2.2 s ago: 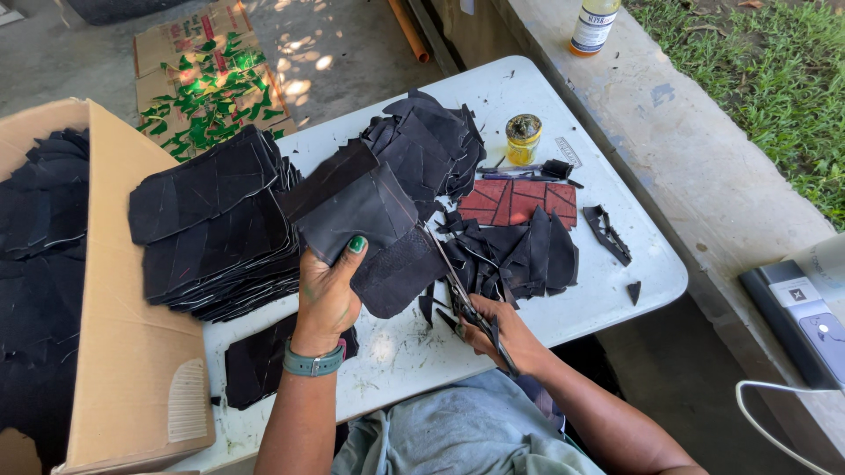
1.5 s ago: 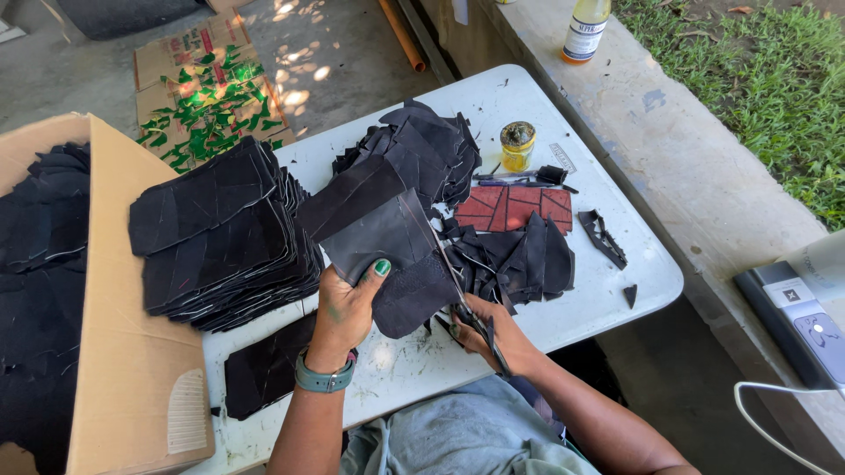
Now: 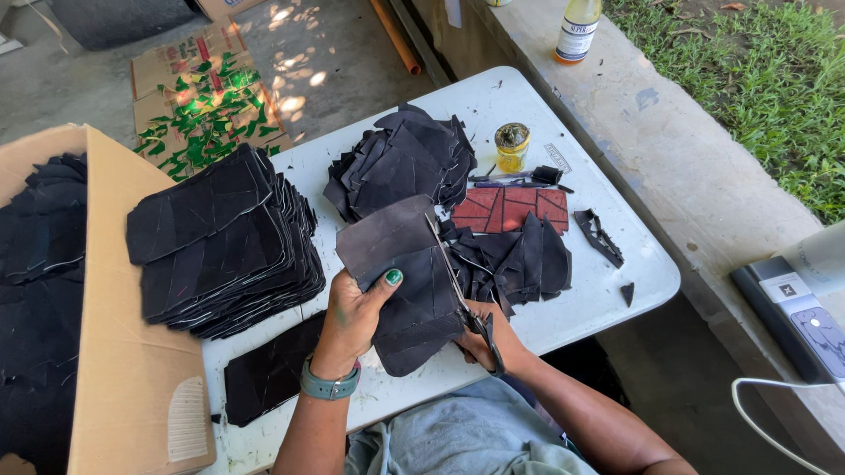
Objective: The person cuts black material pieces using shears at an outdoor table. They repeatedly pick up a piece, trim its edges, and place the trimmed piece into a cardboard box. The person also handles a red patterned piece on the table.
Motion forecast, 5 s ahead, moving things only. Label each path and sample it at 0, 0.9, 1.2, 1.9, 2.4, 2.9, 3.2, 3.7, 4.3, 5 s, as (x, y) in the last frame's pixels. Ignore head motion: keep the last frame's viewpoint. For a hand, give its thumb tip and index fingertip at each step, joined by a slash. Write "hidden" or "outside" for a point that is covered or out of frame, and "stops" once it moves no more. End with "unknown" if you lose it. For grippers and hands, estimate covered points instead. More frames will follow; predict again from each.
large black-handled shears: (465, 306) (491, 266) (511, 253) (519, 246) (527, 248) (528, 247) (518, 241) (520, 225) (517, 239) (446, 283)
black patchwork material piece: (403, 282) (399, 280) (402, 290) (264, 367) (296, 361) stops
black patchwork material piece: (403, 161) (403, 161) (403, 161) (403, 161) (403, 161) (403, 161) (402, 173) (438, 282) (375, 231) (340, 233)
left hand: (396, 275)/(396, 253) (390, 271)/(385, 249) (383, 280)/(374, 259) (251, 384)/(236, 368) (268, 382)/(228, 368) (415, 223)/(418, 189) (425, 230)/(428, 201) (380, 305)/(435, 297) (400, 269)/(392, 237) (389, 255)/(379, 229)
right hand: (448, 326)/(447, 329) (460, 306)/(453, 303) (471, 304)/(463, 281) (482, 282)/(486, 283) (489, 282)/(493, 280) (489, 279)/(491, 276) (483, 262)/(484, 266) (493, 290)/(470, 263) (488, 274)/(491, 275) (432, 321)/(432, 302)

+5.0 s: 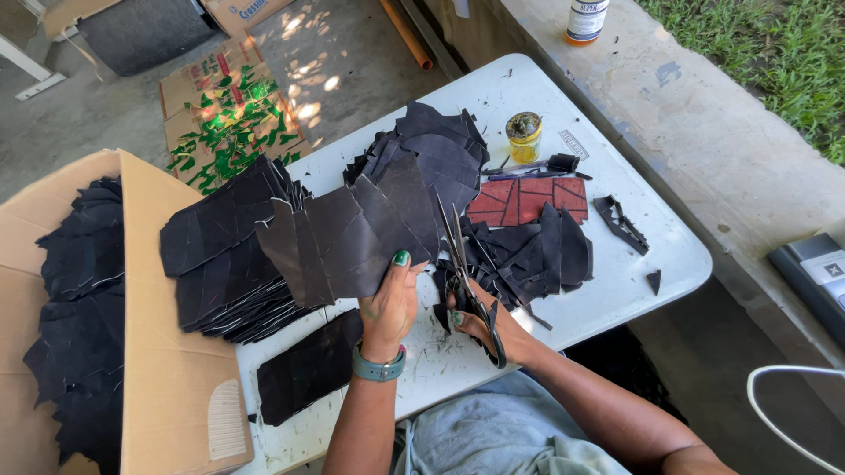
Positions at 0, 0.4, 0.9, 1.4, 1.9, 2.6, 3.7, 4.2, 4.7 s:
large black-handled shears: (462, 280) (486, 298) (482, 300) (481, 300) (479, 298) (480, 299) (491, 299) (488, 291) (486, 289)
black patchwork material piece: (351, 237) (356, 206) (367, 215) (363, 220) (383, 235) (389, 245) (418, 259) (427, 277) (432, 292)
left hand: (403, 256)/(392, 229) (367, 269)/(369, 234) (371, 274)/(377, 244) (369, 259)/(366, 229) (387, 264)/(391, 248) (392, 270)/(396, 257) (416, 289)/(413, 255) (398, 260)/(392, 231) (408, 269)/(400, 231)
right hand: (450, 318)/(449, 299) (481, 328)/(480, 312) (478, 330)/(479, 316) (478, 328)/(488, 333) (471, 326)/(475, 315) (473, 328)/(477, 317) (475, 322)/(474, 324) (477, 302)/(468, 272) (474, 309)/(480, 315)

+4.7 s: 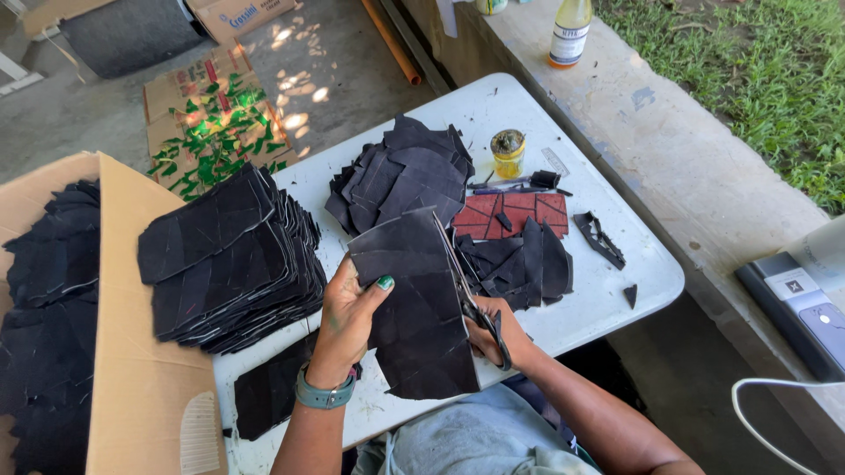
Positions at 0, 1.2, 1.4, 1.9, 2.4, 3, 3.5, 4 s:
large black-handled shears: (469, 301) (479, 295) (482, 295) (493, 238) (468, 281) (449, 306) (453, 317) (457, 318)
black patchwork material piece: (416, 303) (395, 342) (379, 345) (369, 296) (333, 238) (343, 246) (360, 256) (377, 270)
left hand: (392, 279)/(386, 242) (383, 301)/(390, 263) (371, 304)/(382, 264) (372, 308)/(379, 264) (343, 267)/(335, 232) (350, 268)/(347, 238) (364, 276)/(364, 248) (380, 285)/(381, 259)
right hand: (457, 321)/(463, 327) (470, 318)/(488, 321) (481, 320)/(495, 325) (447, 287)/(433, 273) (457, 319)/(453, 321) (448, 347)/(448, 332) (445, 344)/(446, 349) (447, 342)/(452, 347)

